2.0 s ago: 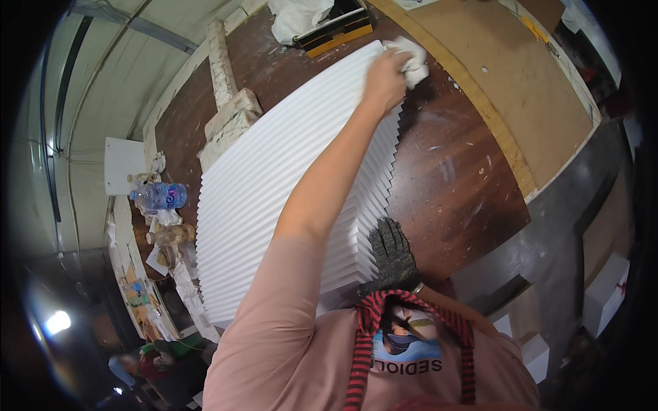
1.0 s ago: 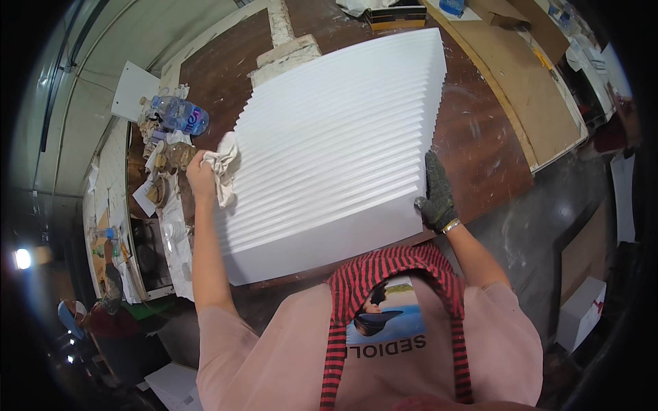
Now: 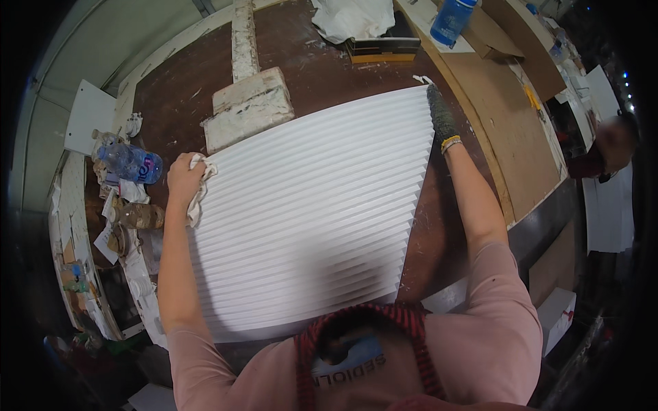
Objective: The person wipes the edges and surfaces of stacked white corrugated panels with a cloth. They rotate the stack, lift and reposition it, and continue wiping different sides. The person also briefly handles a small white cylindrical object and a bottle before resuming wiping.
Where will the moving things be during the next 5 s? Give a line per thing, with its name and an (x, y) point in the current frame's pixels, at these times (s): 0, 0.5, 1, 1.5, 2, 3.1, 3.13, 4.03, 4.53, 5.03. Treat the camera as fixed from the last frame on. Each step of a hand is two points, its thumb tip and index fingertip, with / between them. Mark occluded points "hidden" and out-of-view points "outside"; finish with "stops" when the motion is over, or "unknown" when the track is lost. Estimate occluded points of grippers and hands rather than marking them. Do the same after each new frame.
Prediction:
stack of white panels: (308, 216) (313, 257) (320, 257) (303, 255) (301, 250) (290, 265) (290, 264) (304, 257) (312, 247) (315, 247)
crumpled white cloth: (200, 185) (175, 237) (191, 228) (166, 199) (170, 228) stops
left hand: (201, 163)/(201, 157) (172, 220)/(173, 213) (182, 214)/(183, 208) (148, 181)/(146, 177) (152, 230)/(151, 217) (169, 297)/(187, 272) (169, 295)/(187, 270) (170, 216)/(182, 208) (169, 214)/(185, 208) (168, 257)/(183, 246)
right hand: (428, 90)/(420, 90) (424, 157)/(424, 138) (421, 159)/(420, 139) (422, 166)/(417, 146) (429, 162)/(421, 146) (443, 163)/(432, 153) (443, 163)/(432, 153) (436, 171)/(425, 165) (431, 292)/(434, 275) (430, 265)/(434, 245)

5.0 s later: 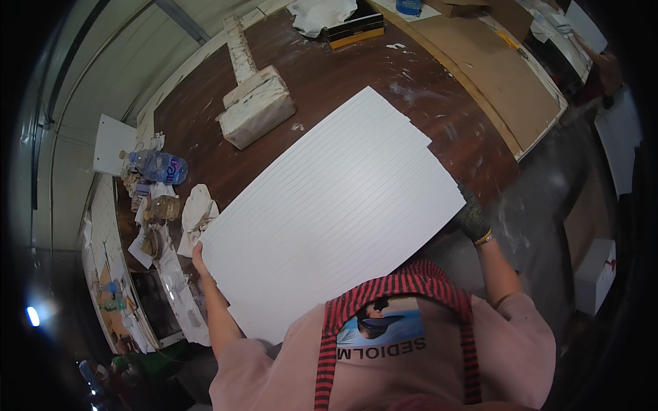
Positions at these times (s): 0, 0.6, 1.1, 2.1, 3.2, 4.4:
stack of white panels: (329, 206) (309, 231) (305, 237) (377, 180) (380, 167) (356, 149)
left hand: (197, 244)/(211, 233) (248, 343)/(253, 321) (262, 346)/(265, 328) (417, 308)/(412, 286) (232, 120)/(258, 119) (294, 77)/(302, 64)
right hand: (446, 208)/(445, 187) (357, 140)/(343, 133) (366, 192)/(359, 167) (451, 135)/(437, 130) unknown

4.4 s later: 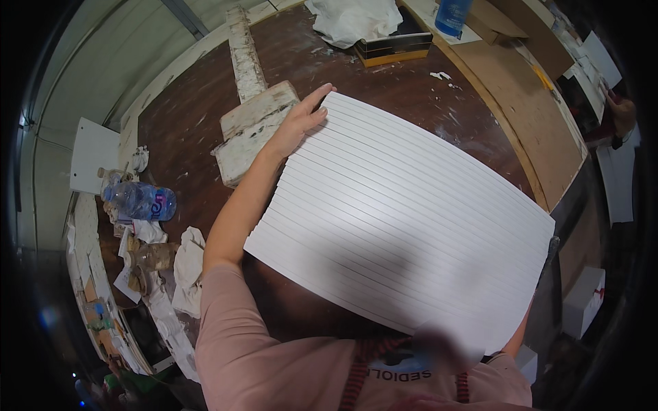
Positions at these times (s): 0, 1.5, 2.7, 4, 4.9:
stack of white panels: (396, 216) (384, 277) hidden (344, 230) (346, 224)
wrapped off-white block: (250, 147) (250, 147) (263, 152) (255, 139) (255, 139)
left hand: (325, 110)/(332, 87) (245, 274)/(229, 244) (256, 182)/(243, 136) (197, 235)/(194, 226) (188, 211)/(191, 206)

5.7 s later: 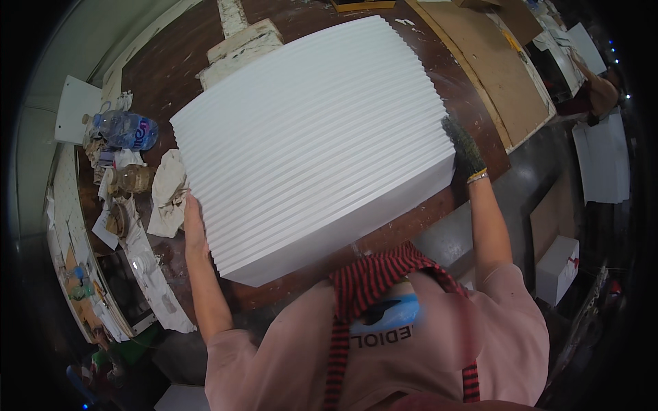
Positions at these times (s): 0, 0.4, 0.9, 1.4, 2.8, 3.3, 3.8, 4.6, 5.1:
stack of white panels: (314, 149) (316, 150) (313, 154) (308, 147) (301, 141) stops
left hand: (185, 194)/(198, 184) (188, 207)/(206, 192) (204, 203)/(206, 188) (197, 242)/(215, 217) (210, 201)/(211, 198) (224, 209)/(222, 197) (166, 294)/(161, 294) (183, 301)/(187, 292) (150, 276)/(150, 276)
right hand: (449, 133)/(441, 120) (447, 131)/(437, 116) (452, 126)/(444, 111) (452, 103)/(442, 100) (335, 180)/(335, 154) (356, 170)/(351, 152) (377, 159)/(370, 141) (192, 302)/(184, 293) (175, 288)/(171, 283)

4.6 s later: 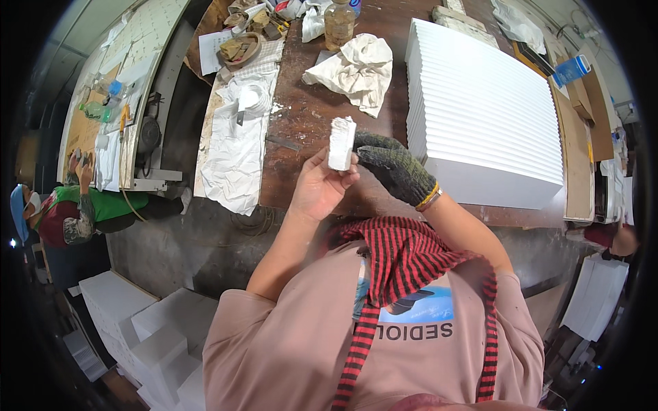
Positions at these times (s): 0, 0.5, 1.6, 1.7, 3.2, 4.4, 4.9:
crumpled white cloth: (355, 72) (355, 72) (355, 72) (355, 72) (355, 72) (349, 187) (360, 184)
small curled white sanding piece: (341, 144) (331, 131) (290, 96) (289, 94) (292, 94) (473, 141) (437, 133)
left hand: (327, 156)/(341, 149) (240, 122)/(235, 124) (224, 116)/(225, 119) (225, 118)/(226, 120) (244, 118)/(241, 118) (383, 175)/(383, 166) (402, 196)/(399, 181)
right hand: (355, 160)/(344, 146) (348, 131)/(325, 127) (302, 108)/(297, 106) (298, 106)/(294, 106) (320, 89)/(307, 95) (472, 150)/(480, 143) (432, 150)/(445, 139)

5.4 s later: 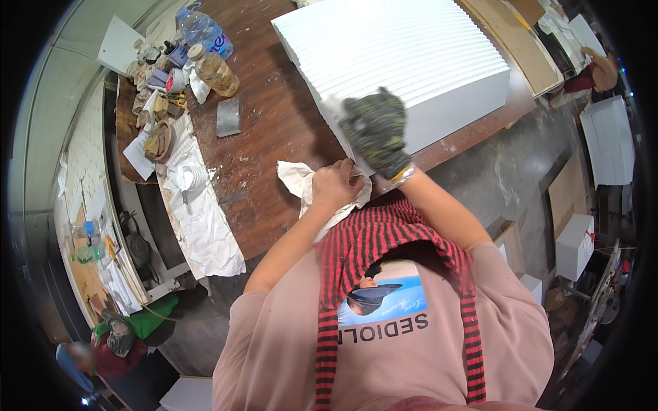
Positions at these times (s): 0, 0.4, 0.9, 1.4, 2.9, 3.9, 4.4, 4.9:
crumpled white cloth: (317, 191) (317, 190) (316, 191) (314, 190) (310, 199) (302, 214) (290, 219) (302, 215)
small curled white sanding piece: (335, 107) (406, 77) (340, 117) (343, 120) (336, 87) (432, 27) (411, 24) (434, 14)
left hand: (360, 178)/(349, 168) (359, 176)/(349, 171) (359, 177)/(349, 170) (356, 180)/(346, 172) (342, 190)/(336, 178) (326, 204)/(317, 195) (321, 216)/(310, 214) (330, 210)/(320, 205)
right hand: (348, 121)/(351, 110) (399, 88)/(406, 78) (367, 115)/(369, 99) (362, 122)/(367, 113) (347, 87)/(354, 90) (435, 28)/(439, 39) (422, 23)/(424, 28) (447, 17)/(447, 13)

